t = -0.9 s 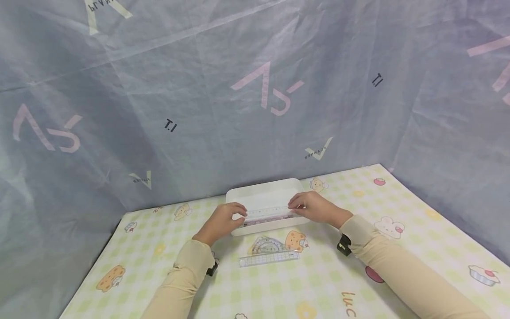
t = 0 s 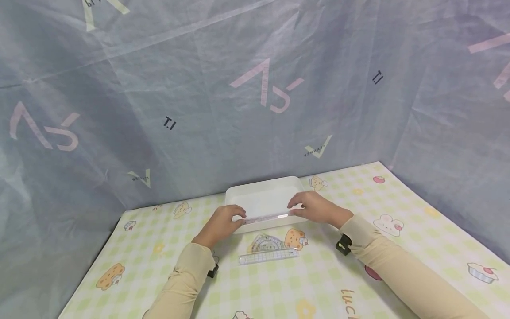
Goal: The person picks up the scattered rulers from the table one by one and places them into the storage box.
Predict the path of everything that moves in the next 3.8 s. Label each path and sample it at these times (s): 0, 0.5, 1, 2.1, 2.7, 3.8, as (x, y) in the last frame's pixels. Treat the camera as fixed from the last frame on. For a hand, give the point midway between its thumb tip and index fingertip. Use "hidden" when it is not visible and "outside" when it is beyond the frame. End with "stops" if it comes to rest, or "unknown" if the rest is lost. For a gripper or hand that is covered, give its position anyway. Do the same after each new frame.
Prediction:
left hand: (246, 219) (250, 225) (255, 238) (249, 257) (246, 258) (250, 265)
right hand: (290, 211) (287, 218) (282, 235) (287, 251) (288, 255) (291, 257)

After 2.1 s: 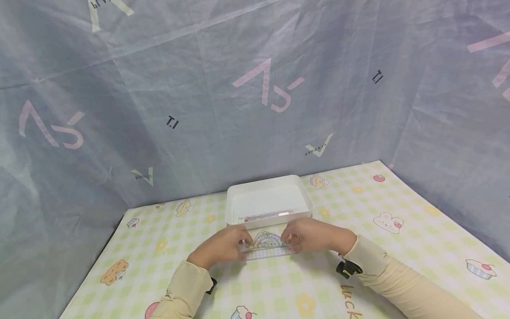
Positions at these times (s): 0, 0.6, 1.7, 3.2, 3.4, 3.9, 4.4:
clear straight ruler: (269, 253) (268, 253) (271, 255) (270, 223) (271, 221) (270, 217) (270, 213)
left hand: (250, 253) (247, 255) (252, 261) (250, 228) (250, 228) (249, 224) (248, 221)
right hand: (287, 248) (288, 251) (292, 253) (293, 226) (292, 220) (292, 215) (292, 211)

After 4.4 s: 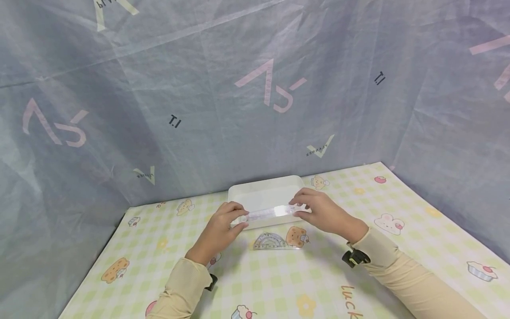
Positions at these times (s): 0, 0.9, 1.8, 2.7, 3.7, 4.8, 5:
left hand: (249, 220) (247, 216) (249, 218) (249, 217) (255, 218) (264, 245) (266, 248)
right hand: (293, 211) (292, 207) (293, 209) (291, 209) (285, 209) (284, 235) (285, 240)

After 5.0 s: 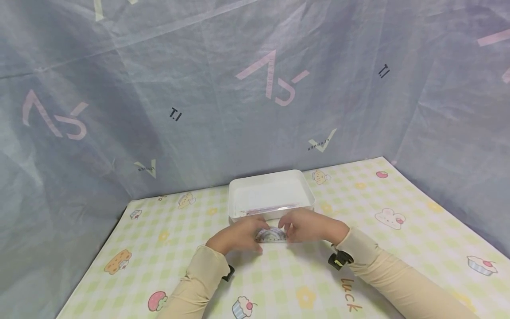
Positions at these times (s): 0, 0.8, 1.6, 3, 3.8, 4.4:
clear triangular set square: (273, 237) (274, 241) (275, 244) (270, 222) (268, 217) (265, 212)
left hand: (267, 243) (268, 246) (267, 247) (262, 222) (259, 217) (257, 211)
right hand: (286, 234) (289, 241) (292, 243) (286, 224) (286, 220) (286, 213)

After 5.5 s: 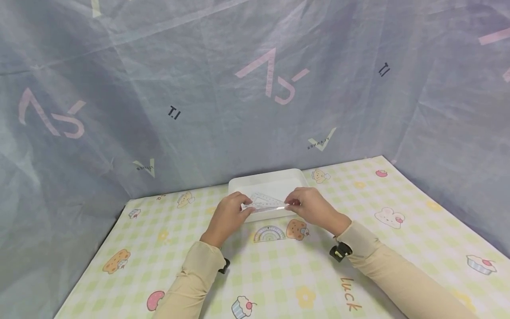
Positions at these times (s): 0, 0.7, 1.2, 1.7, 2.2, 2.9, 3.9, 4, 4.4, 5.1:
clear semicircular protractor: (269, 235) (269, 235) (269, 235) (269, 235) (269, 235) (271, 234) (274, 242) (275, 243) stops
left hand: (254, 207) (253, 209) (255, 213) (256, 213) (262, 218) (265, 234) (272, 246) stops
right hand: (287, 207) (292, 208) (291, 209) (289, 209) (286, 211) (284, 231) (283, 239) (284, 240) (285, 242) (288, 244)

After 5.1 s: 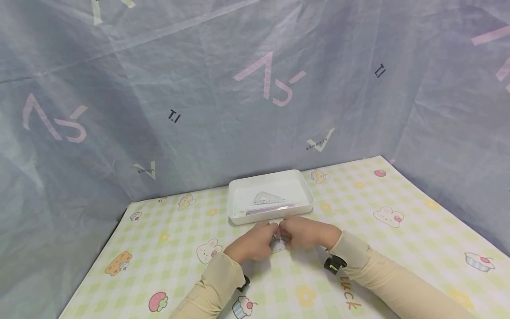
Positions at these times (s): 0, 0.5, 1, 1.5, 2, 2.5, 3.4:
clear semicircular protractor: (277, 245) (278, 244) (277, 243) (278, 243) (274, 236) (273, 222) (270, 206)
left hand: (273, 245) (275, 243) (271, 241) (276, 247) (272, 236) (270, 223) (267, 211)
right hand: (287, 244) (285, 243) (285, 243) (286, 244) (280, 238) (279, 223) (275, 210)

